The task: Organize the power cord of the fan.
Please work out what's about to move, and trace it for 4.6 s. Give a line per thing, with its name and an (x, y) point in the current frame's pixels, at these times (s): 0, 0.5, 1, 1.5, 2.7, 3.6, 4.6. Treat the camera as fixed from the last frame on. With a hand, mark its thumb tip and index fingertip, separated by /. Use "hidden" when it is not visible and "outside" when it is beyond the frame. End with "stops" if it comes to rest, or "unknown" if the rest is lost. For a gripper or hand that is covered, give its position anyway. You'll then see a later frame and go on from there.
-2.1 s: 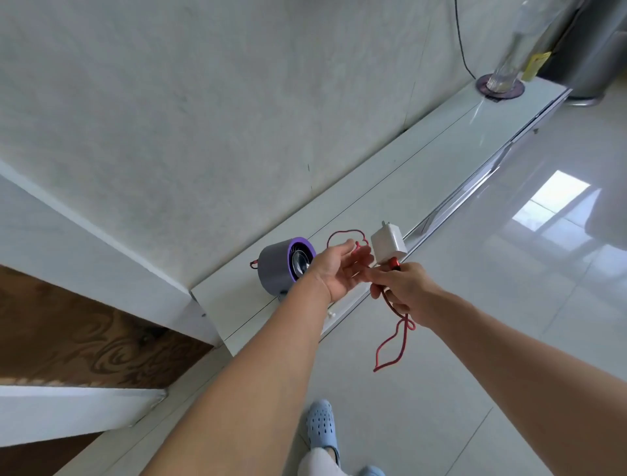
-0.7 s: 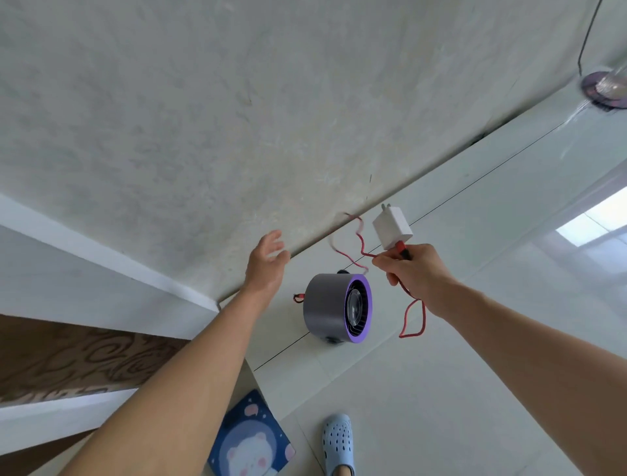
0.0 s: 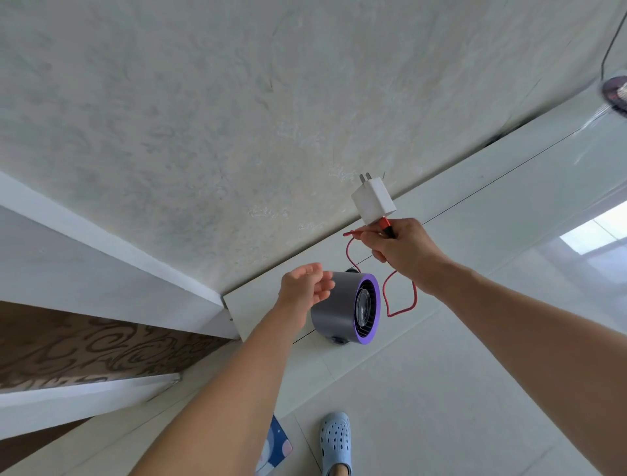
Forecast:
red power cord with white plug adapter: (372, 229) (339, 245) (327, 277) (325, 284) (314, 275) (314, 279) (269, 328)
left hand: (319, 270)/(323, 271) (262, 217)/(267, 223) (229, 295)/(232, 296) (260, 311)/(274, 303) (262, 291)/(273, 293) (280, 317)/(283, 339) (269, 353)/(271, 368)
right hand: (365, 231)/(355, 236) (386, 252)/(390, 258) (387, 261)/(394, 272) (363, 304)/(371, 313) (341, 292)/(341, 302) (321, 279)/(317, 292) (258, 309)/(268, 315)

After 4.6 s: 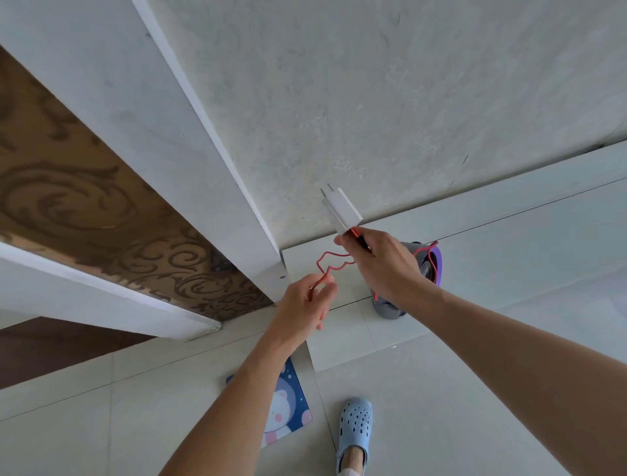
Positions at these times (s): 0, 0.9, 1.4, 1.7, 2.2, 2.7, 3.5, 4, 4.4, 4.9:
red power cord with white plug adapter: (343, 255) (372, 261) (343, 276) (339, 285) (335, 289) (329, 304) (289, 457) outside outside outside
left hand: (337, 282)/(336, 297) (332, 301)/(320, 297) (331, 294)/(335, 313) (325, 302)/(335, 292) (321, 317)/(312, 301) (351, 398)/(322, 379) (210, 343)/(200, 365) (187, 426)/(203, 445) outside outside
right hand: (343, 229)/(344, 244) (325, 292)/(322, 281) (326, 304)/(329, 318) (336, 308)/(342, 293) (329, 312)/(326, 315) (303, 356)/(297, 375) outside outside outside outside

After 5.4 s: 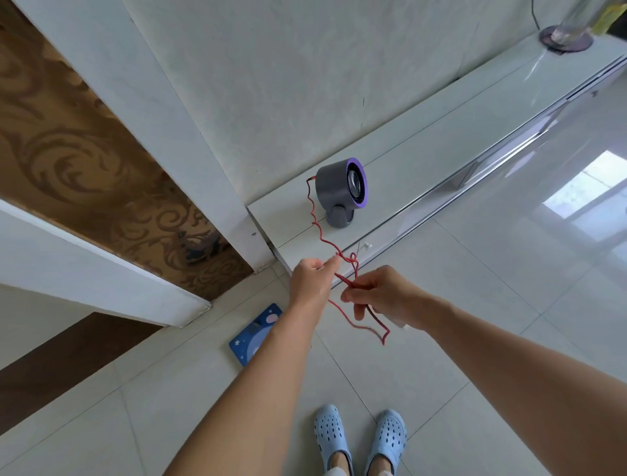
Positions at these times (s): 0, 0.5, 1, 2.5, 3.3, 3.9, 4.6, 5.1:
red power cord with white plug adapter: (348, 280) (369, 285) (363, 257) (328, 259) (335, 269) (366, 259) (351, 262) (330, 233)
left hand: (337, 256)/(330, 267) (303, 235)/(311, 235) (289, 242)/(298, 237) (293, 219)/(295, 213) (294, 201)/(300, 211) (278, 221)/(293, 227) (265, 211)/(278, 219) (330, 223)/(343, 226)
right hand: (345, 293)/(344, 305) (398, 315)/(399, 323) (407, 278)/(410, 288) (324, 257)/(313, 266) (355, 273)/(367, 272) (399, 254)/(411, 261) (415, 261)/(415, 275) (356, 218)/(352, 223)

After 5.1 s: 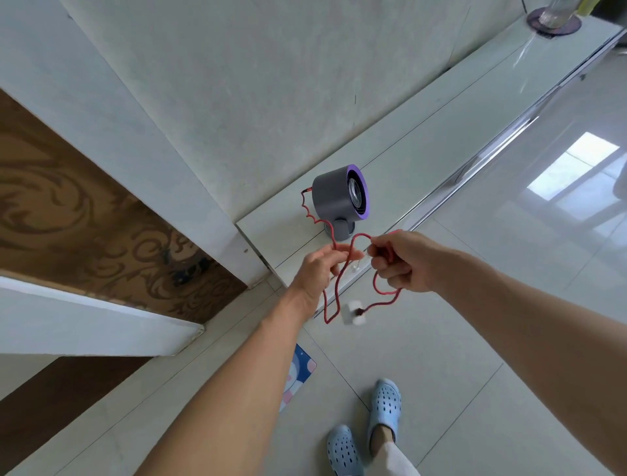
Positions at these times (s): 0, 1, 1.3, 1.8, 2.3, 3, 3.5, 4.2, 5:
red power cord with white plug adapter: (345, 265) (331, 235) (325, 223) (328, 241) (324, 238) (316, 221) (314, 219) (306, 222) (303, 229)
left hand: (344, 253)/(359, 255) (333, 223)/(347, 237) (317, 211)/(332, 223) (283, 223)/(303, 232) (305, 204)/(301, 217) (311, 215)/(321, 225) (294, 197)/(320, 213) (293, 217)/(303, 231) (283, 230)/(282, 232)
right hand: (374, 245)/(372, 255) (351, 190)/(343, 192) (343, 169)/(332, 179) (365, 235)/(361, 275) (356, 209)/(345, 215) (308, 200)/(306, 217) (302, 205)/(299, 226) (292, 223)/(302, 224) (300, 246)/(307, 228)

